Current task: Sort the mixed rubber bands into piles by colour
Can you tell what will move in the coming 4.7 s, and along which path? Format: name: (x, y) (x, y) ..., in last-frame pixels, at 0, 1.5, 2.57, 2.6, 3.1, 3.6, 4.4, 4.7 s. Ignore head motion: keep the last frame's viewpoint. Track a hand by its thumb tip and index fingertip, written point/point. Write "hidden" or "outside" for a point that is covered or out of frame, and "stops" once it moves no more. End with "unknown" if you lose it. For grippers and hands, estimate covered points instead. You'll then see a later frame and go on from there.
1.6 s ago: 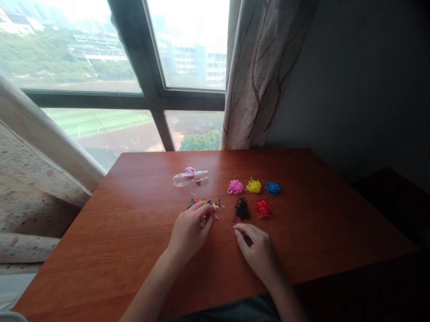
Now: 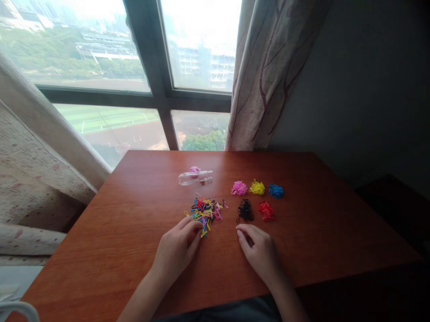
blue rubber band: (203, 230) (249, 224) (278, 190) (277, 191) hidden hidden hidden hidden
pink rubber band: (198, 195) (198, 195) (198, 195) (198, 195) (198, 195) (197, 193) (199, 194) (224, 189)
left hand: (199, 231)/(202, 233) (244, 227)/(248, 229) (185, 232)/(189, 232) (185, 233)/(189, 232) (187, 225)/(190, 224) (193, 199)/(198, 196) (197, 197)/(197, 198) (221, 188)/(221, 190)
right hand: (242, 232)/(235, 232) (252, 227)/(246, 226) (281, 192)/(278, 190) (281, 192)/(278, 190) (258, 216)/(254, 216) (240, 235)/(233, 234) stops

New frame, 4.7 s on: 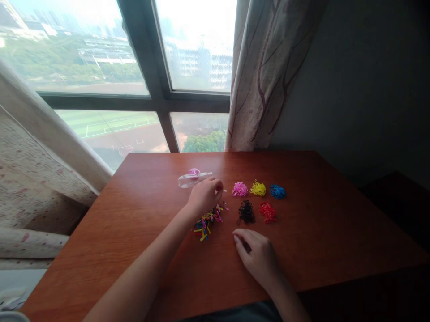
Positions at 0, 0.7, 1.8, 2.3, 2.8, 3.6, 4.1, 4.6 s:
yellow rubber band: hidden hidden hidden (189, 220) (188, 220) (197, 221) (214, 232) (221, 236)
left hand: (221, 190)/(221, 192) (211, 196)/(214, 194) (190, 228)/(192, 228) (185, 223)/(189, 222) (183, 220)/(187, 219) (195, 225)/(197, 228) (210, 233)/(213, 236) (215, 237)/(218, 239)
right hand: (239, 238)/(232, 238) (240, 237)/(233, 237) (239, 237)/(234, 236) (240, 237)/(234, 237) (240, 237)/(234, 237) (237, 237)/(231, 237) (227, 237)/(223, 233) (227, 238)/(222, 240)

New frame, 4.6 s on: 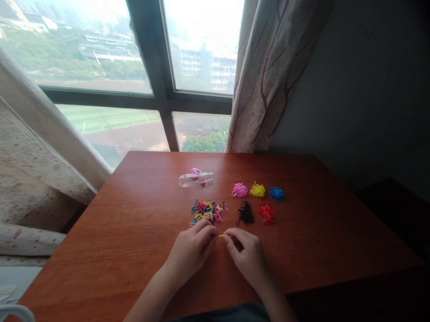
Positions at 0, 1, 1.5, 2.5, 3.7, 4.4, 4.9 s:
yellow rubber band: (221, 235) (259, 195) hidden hidden hidden hidden hidden
red rubber band: (200, 236) (200, 236) (200, 236) (200, 236) (200, 236) (199, 243) (209, 245)
left hand: (215, 236)/(218, 238) (186, 229)/(189, 230) (186, 232)/(190, 235) (243, 190)/(242, 192) (192, 237)/(195, 236) (192, 245)/(194, 248) (200, 246)/(206, 248)
right hand: (226, 237)/(222, 239) (262, 201)/(259, 199) (244, 232)/(239, 234) (242, 234)/(234, 233) (240, 237)/(233, 237) (241, 236)/(234, 236) (226, 248)/(219, 246)

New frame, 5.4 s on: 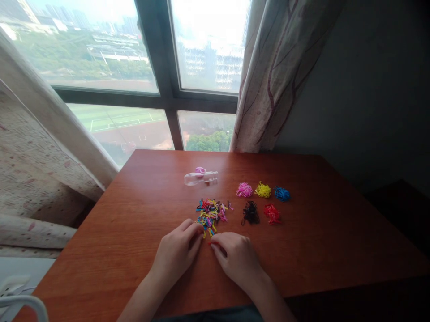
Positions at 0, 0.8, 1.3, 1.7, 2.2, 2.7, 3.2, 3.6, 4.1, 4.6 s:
red rubber band: (212, 242) (271, 218) (278, 215) hidden hidden hidden hidden hidden hidden hidden
yellow rubber band: (204, 235) (204, 235) (204, 235) (202, 238) (213, 223) (267, 183) hidden hidden hidden hidden
left hand: (199, 235)/(202, 236) (200, 236)/(204, 237) (200, 235)/(204, 236) (197, 237)/(202, 238) (209, 226)/(212, 229) (264, 186)/(264, 186) (238, 209)/(241, 210) (197, 227)/(200, 227) (200, 231)/(205, 231) (200, 231)/(205, 231)
right hand: (216, 245)/(211, 247) (273, 222)/(271, 222) (282, 216)/(279, 215) (265, 230)/(262, 231) (245, 237)/(238, 239) (246, 237)/(238, 237) (245, 239)/(238, 239) (233, 242)/(228, 244) (225, 244)/(219, 247) (225, 246)/(220, 247)

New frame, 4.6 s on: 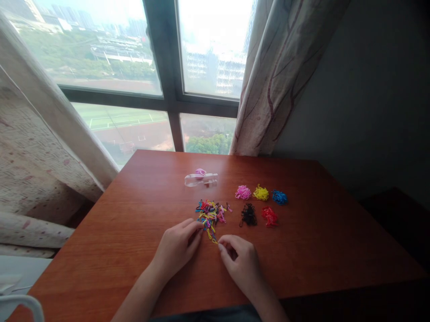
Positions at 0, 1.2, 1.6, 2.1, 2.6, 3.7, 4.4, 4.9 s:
blue rubber band: (213, 240) (213, 240) (213, 240) (213, 240) (213, 240) (213, 240) (216, 237) (285, 204)
pink rubber band: hidden hidden (212, 233) (208, 231) (250, 194) hidden hidden hidden
left hand: (199, 231)/(204, 231) (201, 236)/(207, 235) (208, 238)/(211, 240) (205, 235)/(210, 235) (253, 195)/(254, 197) (200, 233)/(206, 232) (202, 236)/(209, 233) (202, 237)/(209, 235)
right hand: (223, 246)/(218, 248) (241, 229)/(236, 230) (238, 234)/(233, 234) (237, 235)/(231, 235) (236, 235)/(230, 235) (231, 236)/(226, 238) (221, 240)/(217, 245) (287, 204)/(287, 207)

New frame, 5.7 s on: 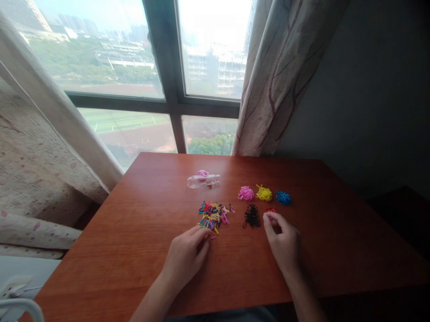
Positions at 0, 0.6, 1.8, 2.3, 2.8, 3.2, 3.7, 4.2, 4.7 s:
pink rubber band: (212, 237) (212, 236) (245, 188) hidden hidden hidden hidden hidden hidden
yellow rubber band: (216, 231) (216, 231) (216, 231) (216, 231) (216, 231) (216, 231) (217, 230) (220, 236) (231, 227)
left hand: (207, 239)/(214, 239) (206, 238)/(208, 238) (244, 191)/(244, 191) (222, 216)/(223, 220) (205, 238)/(208, 239) stops
right hand: (266, 218)/(264, 218) (240, 240)/(236, 243) (241, 240)/(235, 242) (240, 240)/(235, 242) (238, 238)/(233, 242) (235, 237)/(231, 242) (221, 235)/(220, 238) (226, 239)/(224, 242) (239, 231)/(235, 234)

